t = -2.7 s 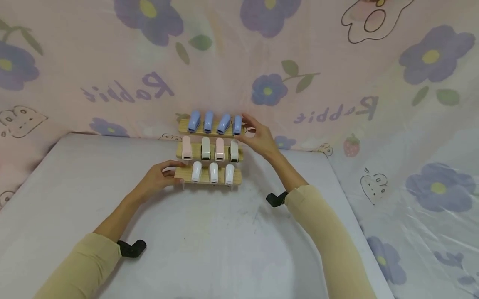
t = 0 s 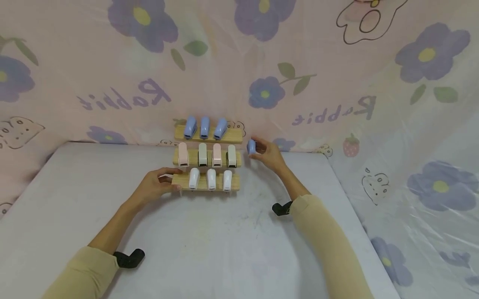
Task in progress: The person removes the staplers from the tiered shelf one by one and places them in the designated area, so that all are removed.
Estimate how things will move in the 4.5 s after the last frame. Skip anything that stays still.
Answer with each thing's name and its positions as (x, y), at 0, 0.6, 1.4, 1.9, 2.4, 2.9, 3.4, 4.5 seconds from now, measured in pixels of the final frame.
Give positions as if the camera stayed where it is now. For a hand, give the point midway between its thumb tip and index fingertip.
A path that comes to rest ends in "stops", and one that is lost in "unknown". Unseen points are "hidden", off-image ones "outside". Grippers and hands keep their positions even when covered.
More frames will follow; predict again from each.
blue mini stapler: (251, 147) (248, 151) (247, 154) stops
right hand: (252, 146) (248, 151) (248, 155) (250, 151) (254, 146) (254, 140) (249, 134) (230, 127)

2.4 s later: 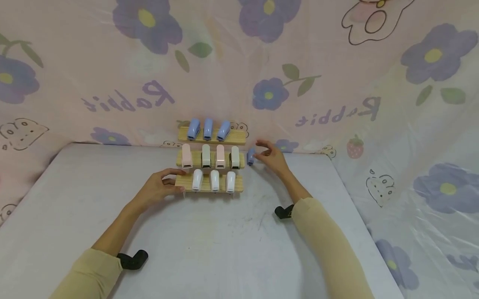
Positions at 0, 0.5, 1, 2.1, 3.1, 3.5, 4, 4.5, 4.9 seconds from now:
blue mini stapler: (223, 130) (223, 130) (223, 130) (223, 130) (223, 129) (224, 130) (231, 128) (240, 129) (248, 129)
right hand: (257, 147) (257, 141) (252, 135) (233, 129) (222, 128) (224, 128) (232, 127) (242, 127) (249, 128)

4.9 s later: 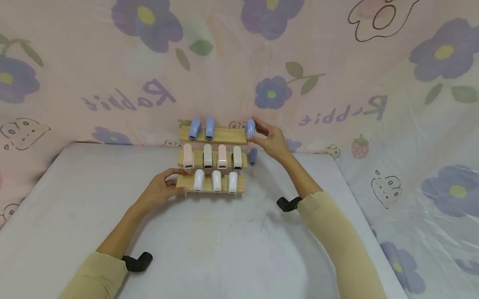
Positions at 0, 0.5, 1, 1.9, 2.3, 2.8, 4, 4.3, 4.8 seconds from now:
blue mini stapler: (251, 129) (257, 134) (260, 143) (262, 150) (261, 153) (261, 156) stops
right hand: (252, 127) (259, 133) (262, 142) (264, 148) (263, 151) (262, 154) (265, 150) (265, 146) (264, 141)

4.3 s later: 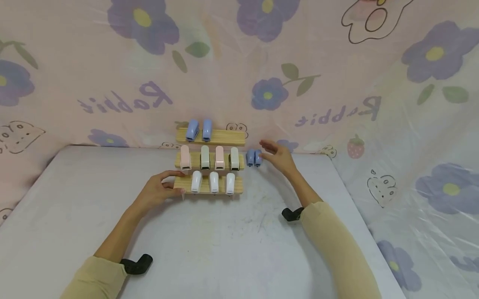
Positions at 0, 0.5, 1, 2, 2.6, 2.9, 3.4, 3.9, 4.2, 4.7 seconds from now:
blue mini stapler: (207, 130) (207, 130) (207, 130) (207, 130) (207, 129) (207, 129) (210, 129) (220, 130) (228, 131) (239, 131)
right hand: (262, 147) (261, 142) (248, 136) (217, 127) (208, 127) (207, 127) (210, 127) (222, 127) (229, 129) (241, 130)

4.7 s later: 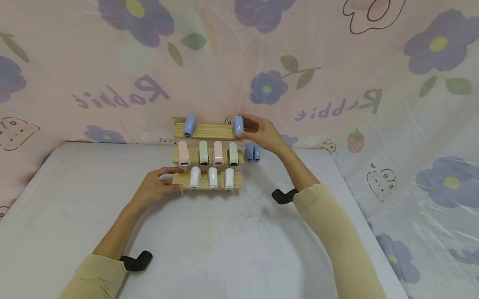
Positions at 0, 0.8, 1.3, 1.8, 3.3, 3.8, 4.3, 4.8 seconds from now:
blue mini stapler: (238, 126) (254, 129) (261, 132) (264, 136) (264, 151) stops
right hand: (240, 125) (257, 127) (263, 131) (267, 134) (266, 151) (268, 150) (271, 150) (267, 145)

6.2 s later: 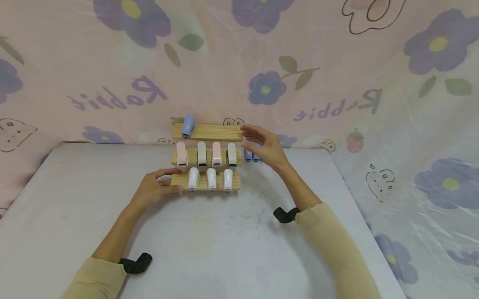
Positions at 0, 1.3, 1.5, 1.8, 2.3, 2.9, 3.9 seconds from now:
blue mini stapler: (188, 126) (188, 126) (188, 126) (188, 126) (188, 125) (189, 124) (218, 126)
right hand: (245, 136) (206, 123) (201, 122) (195, 122) (187, 123) (189, 122) (219, 124)

